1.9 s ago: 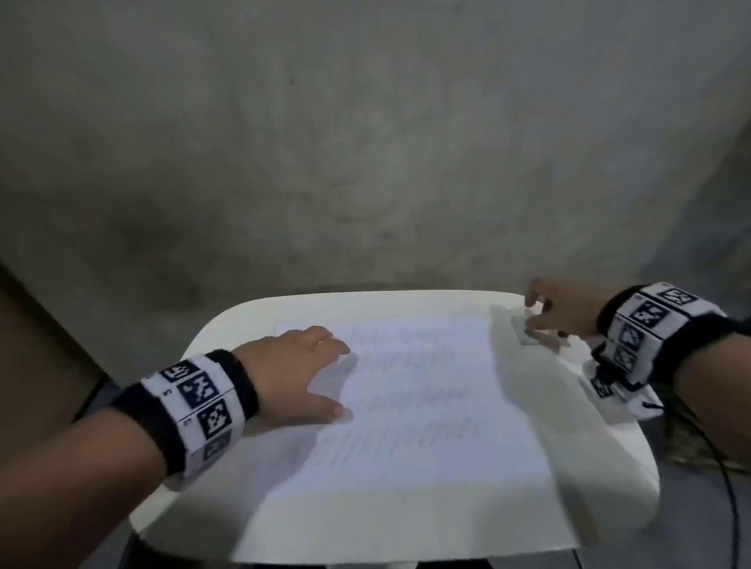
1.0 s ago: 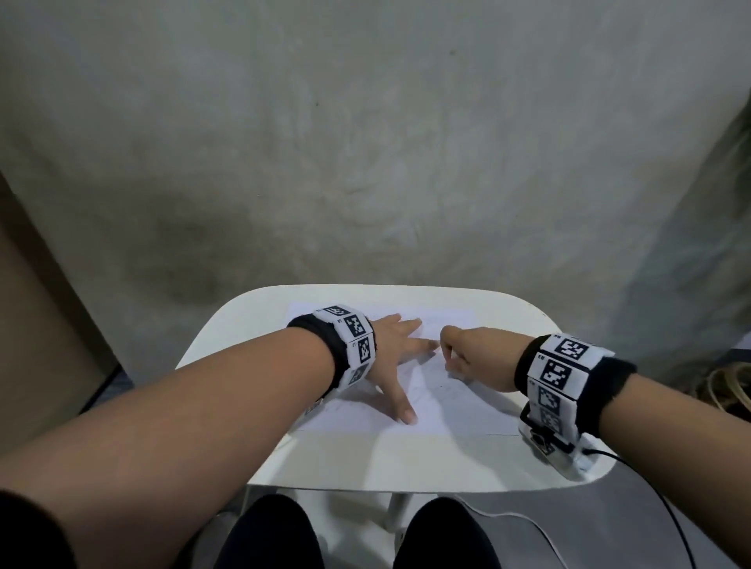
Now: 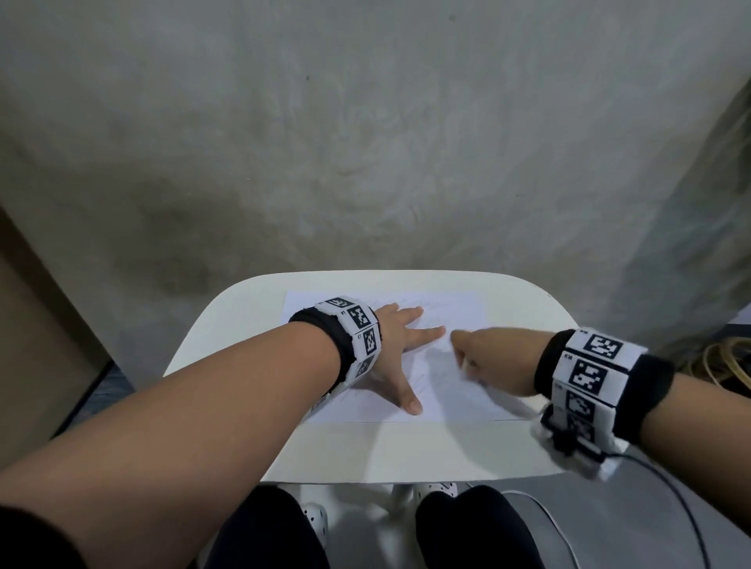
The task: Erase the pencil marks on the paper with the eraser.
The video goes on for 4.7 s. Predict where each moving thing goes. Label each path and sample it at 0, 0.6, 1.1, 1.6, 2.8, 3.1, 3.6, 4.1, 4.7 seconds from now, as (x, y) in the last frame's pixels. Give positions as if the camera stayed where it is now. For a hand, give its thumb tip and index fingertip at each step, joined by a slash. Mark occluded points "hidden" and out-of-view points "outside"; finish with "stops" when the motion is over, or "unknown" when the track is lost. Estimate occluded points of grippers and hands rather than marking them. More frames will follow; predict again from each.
small white eraser: (462, 370) hidden hidden hidden (434, 357) hidden hidden hidden (467, 347)
left hand: (416, 409)/(442, 322) (417, 408)/(443, 322) (411, 401)/(440, 318) (412, 402)/(439, 321) (385, 405)/(415, 321) stops
right hand: (482, 384)/(463, 363) (494, 390)/(467, 355) (470, 361)/(465, 345) (459, 364)/(447, 339) (440, 362)/(431, 344) (441, 376)/(412, 339) (434, 377)/(402, 343) (431, 377)/(400, 340) (471, 343)/(472, 348)

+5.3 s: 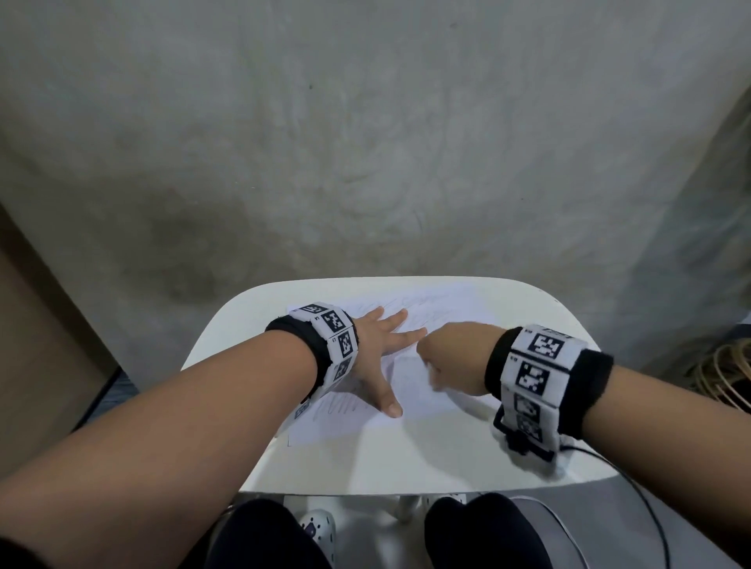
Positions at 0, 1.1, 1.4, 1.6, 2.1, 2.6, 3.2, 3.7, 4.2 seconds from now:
small white eraser: (431, 375) hidden hidden (412, 379) (406, 380) (406, 379) (425, 362) (399, 373) (387, 387)
white paper sheet with pencil marks: (397, 354) (408, 346) stops
left hand: (394, 414)/(422, 325) (404, 408)/(433, 326) (396, 415)/(429, 329) (393, 413)/(429, 333) (393, 412)/(424, 337) (392, 414)/(420, 335) (370, 419)/(402, 330) (371, 421)/(407, 330) (373, 421)/(404, 339)
right hand: (440, 368)/(447, 363) (445, 350)/(447, 345) (436, 362)/(431, 351) (422, 375)/(410, 355) (415, 379)/(401, 370) (417, 381)/(403, 370) (436, 356)/(432, 350) (408, 373)/(391, 354) (397, 385)/(377, 371)

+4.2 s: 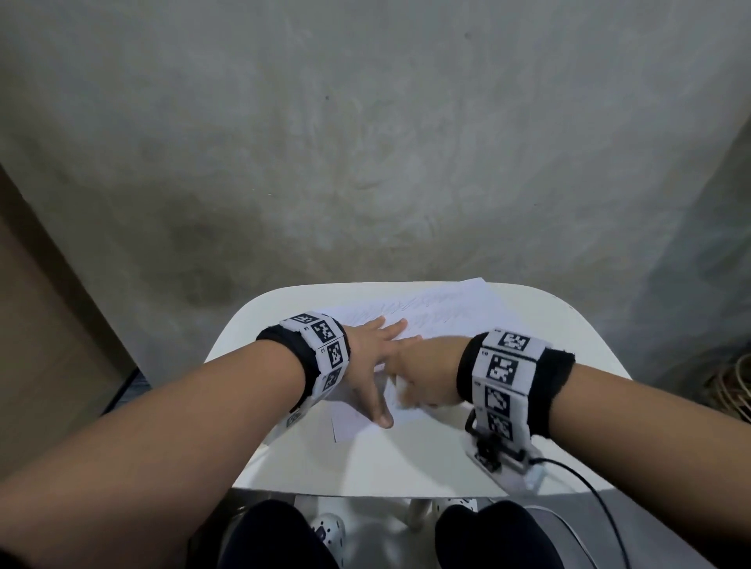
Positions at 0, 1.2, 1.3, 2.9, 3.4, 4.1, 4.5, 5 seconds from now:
left hand: (386, 425)/(417, 344) (367, 433)/(403, 340) (368, 432)/(403, 337) (345, 442)/(390, 346) unknown
right hand: (410, 390)/(390, 375) (415, 383)/(398, 357) (398, 399)/(382, 375) (390, 402)/(365, 381) unknown

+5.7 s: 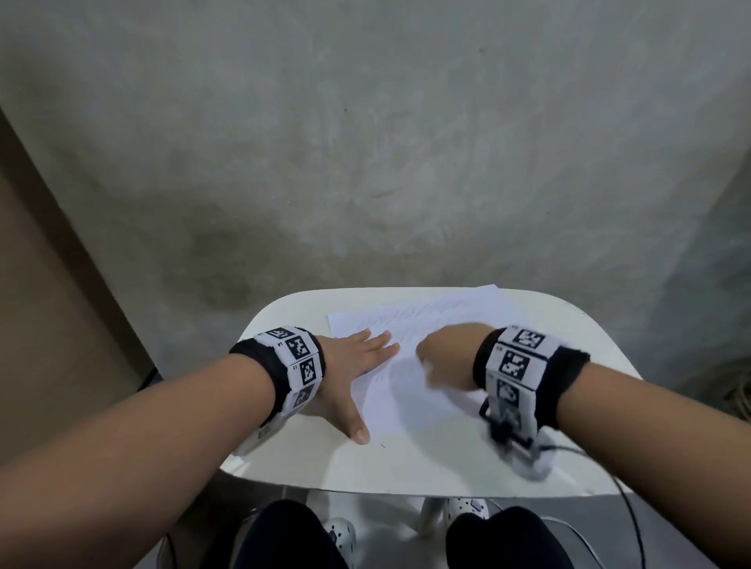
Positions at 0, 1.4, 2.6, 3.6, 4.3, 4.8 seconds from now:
small white eraser: (426, 373) hidden (500, 355) (478, 338) hidden hidden
white paper sheet with pencil marks: (441, 358) (420, 372) stops
left hand: (359, 444)/(394, 343) (452, 405)/(470, 322) (450, 404)/(469, 321) (423, 405)/(447, 320) stops
right hand: (431, 378)/(436, 375) (474, 375)/(460, 357) (510, 361)/(501, 356) (488, 345)/(485, 343) (453, 361)/(438, 349) (442, 360)/(426, 346)

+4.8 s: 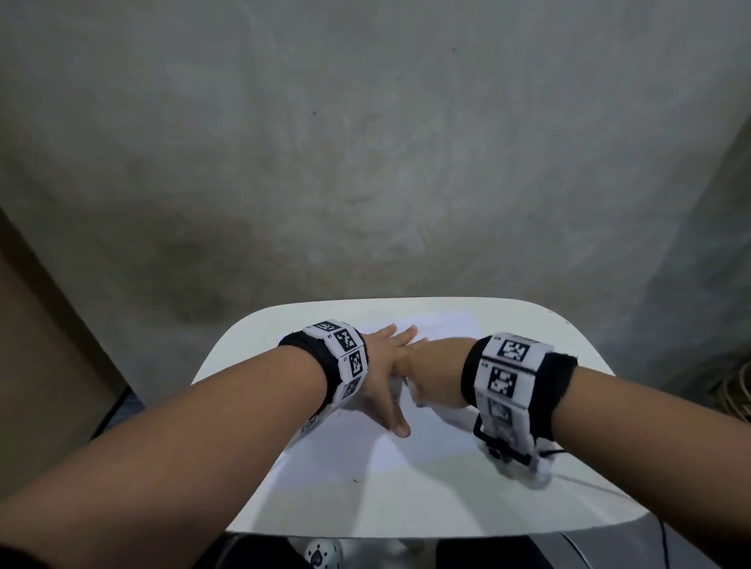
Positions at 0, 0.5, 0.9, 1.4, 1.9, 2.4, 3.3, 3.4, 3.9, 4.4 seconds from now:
small white eraser: hidden hidden (433, 367) (442, 384) (462, 339) (466, 339) (424, 355) (425, 355) (425, 360) (425, 365)
left hand: (403, 429)/(430, 334) (401, 432)/(424, 331) (401, 431)/(428, 335) (401, 433)/(426, 337) (402, 433)/(426, 338) (487, 468)/(484, 381) (394, 429)/(402, 338) (399, 426)/(406, 337) stops
right hand: (420, 381)/(404, 363) (424, 387)/(410, 368) (439, 370)/(425, 360) (445, 385)/(444, 377) (462, 342)/(472, 353) (463, 336)/(471, 352) (417, 363)/(414, 352) (421, 365)/(427, 353) (437, 375)/(425, 352) (430, 373)/(427, 360)

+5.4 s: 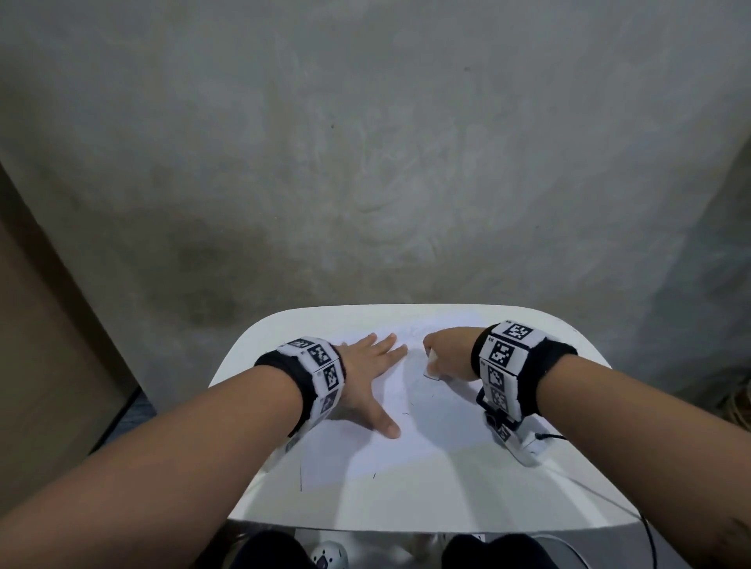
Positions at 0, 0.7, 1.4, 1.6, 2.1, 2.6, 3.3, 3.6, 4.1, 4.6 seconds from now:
small white eraser: (429, 367) (419, 369) (410, 370) (406, 378) (423, 381) (476, 340) (483, 343) (483, 342) (466, 334) hidden
white paper sheet with pencil marks: (404, 391) (407, 390) (409, 390) (409, 391) (410, 390) (414, 384) (420, 380) (422, 381) (420, 381) (433, 377)
left hand: (393, 434)/(405, 345) (393, 435)/(405, 343) (396, 437)/(409, 341) (395, 437)/(406, 344) (398, 434)/(404, 343) (403, 424)/(412, 339) (464, 443)/(456, 366) (430, 437)/(415, 358) (373, 427)/(372, 343) (391, 431)/(392, 342)
right hand: (440, 368)/(439, 364) (404, 382)/(393, 371) (412, 369)/(409, 358) (403, 384)/(400, 368) (423, 385)/(427, 376) (473, 340)/(481, 357) (481, 342)/(491, 358) (483, 343)/(495, 359) (463, 345)/(466, 346) (429, 371)/(432, 375)

